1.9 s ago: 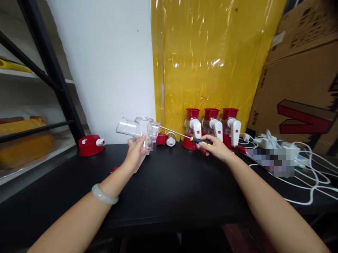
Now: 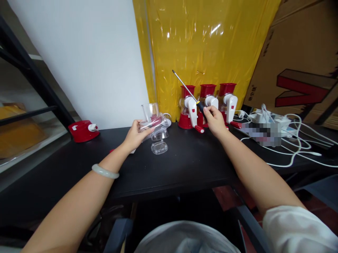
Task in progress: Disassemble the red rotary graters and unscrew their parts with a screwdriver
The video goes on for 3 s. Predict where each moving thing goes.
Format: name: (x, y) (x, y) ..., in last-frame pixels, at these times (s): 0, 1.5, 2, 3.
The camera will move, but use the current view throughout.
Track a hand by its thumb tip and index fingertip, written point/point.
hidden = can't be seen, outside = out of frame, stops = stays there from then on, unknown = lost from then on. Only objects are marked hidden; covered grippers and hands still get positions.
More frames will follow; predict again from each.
clear plastic grater housing: (155, 123) (165, 133) (165, 131) (151, 127)
black and yellow screwdriver: (196, 100) (177, 118) (182, 121) (180, 138)
left hand: (154, 129)/(146, 123) (156, 126)/(157, 131) (154, 129)/(150, 130) (140, 118)/(137, 124)
right hand: (203, 108)/(204, 114) (176, 130)/(181, 130) (177, 129)/(183, 129) (174, 139)/(176, 140)

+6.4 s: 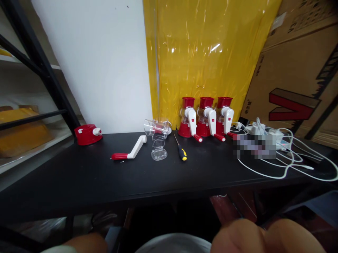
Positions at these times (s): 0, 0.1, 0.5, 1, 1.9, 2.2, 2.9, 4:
clear plastic grater housing: (157, 131) (157, 131) (157, 131) (157, 131) (157, 131) (157, 131) (154, 132) (106, 123)

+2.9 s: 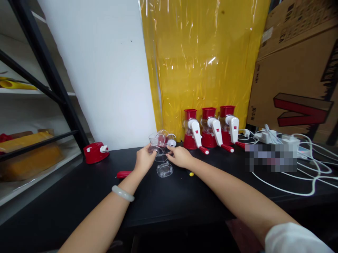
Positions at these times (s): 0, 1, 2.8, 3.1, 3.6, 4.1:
clear plastic grater housing: (160, 145) (114, 139) (111, 144) (114, 141) (112, 144) (112, 144)
small clear plastic cover: (165, 170) (164, 170) (169, 170) (167, 162) stops
left hand: (155, 150)/(155, 144) (109, 146)/(105, 144) (110, 150)/(90, 141) (124, 149)/(109, 133) (118, 155)/(101, 141) (119, 152)/(97, 143)
right hand: (167, 155)/(166, 148) (163, 168)/(162, 161) (171, 162)/(168, 164) (170, 156)/(168, 158) stops

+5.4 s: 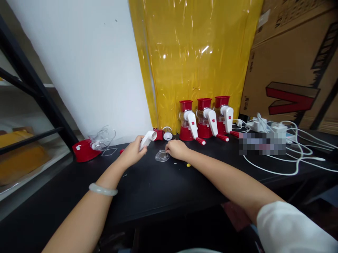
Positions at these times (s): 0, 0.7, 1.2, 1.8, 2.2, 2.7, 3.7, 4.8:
black and yellow screwdriver: (188, 164) (188, 164) (188, 164) (182, 158) (176, 132) (169, 140) (168, 142) (168, 145)
small clear plastic cover: (162, 156) (157, 147) stops
white crank handle with red grip: (142, 144) (136, 141) (134, 140) (138, 147) (129, 146) stops
left hand: (146, 148)/(146, 141) (142, 143)/(138, 142) (140, 142)/(137, 141) (141, 149)/(144, 142) (140, 138)/(134, 129) (138, 136)/(133, 133) (138, 141)/(135, 136) (138, 143)/(136, 138)
right hand: (167, 152)/(167, 153) (160, 142)/(160, 141) (167, 134)/(169, 133) (179, 152)/(185, 157) (175, 136)/(178, 137) (172, 144)/(176, 140) (173, 145)/(176, 142) (171, 148)/(173, 146)

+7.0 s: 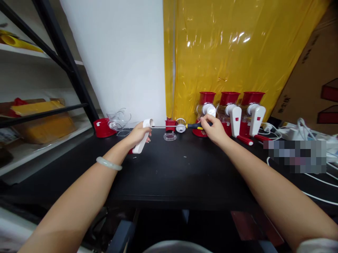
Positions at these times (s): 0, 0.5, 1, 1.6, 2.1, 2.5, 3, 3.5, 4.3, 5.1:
right hand: (199, 119)/(201, 125) (200, 120)/(203, 124) (198, 126)/(201, 117) (204, 114)/(204, 115) (201, 116)/(202, 123) (200, 119)/(202, 121) (199, 120)/(200, 119) (200, 122)/(200, 119) (204, 117)/(209, 124) (201, 120)/(204, 115)

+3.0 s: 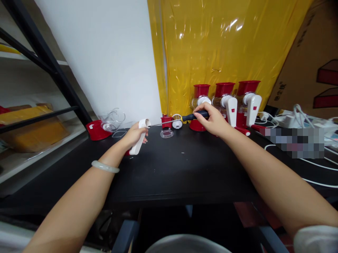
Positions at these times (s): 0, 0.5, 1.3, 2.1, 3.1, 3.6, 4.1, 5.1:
right hand: (194, 114)/(196, 113) (195, 116)/(195, 113) (200, 111)/(204, 117) (196, 114)/(199, 108) (197, 113)/(201, 110) (197, 114)/(202, 105) (203, 106)/(203, 112) (200, 110)/(202, 108)

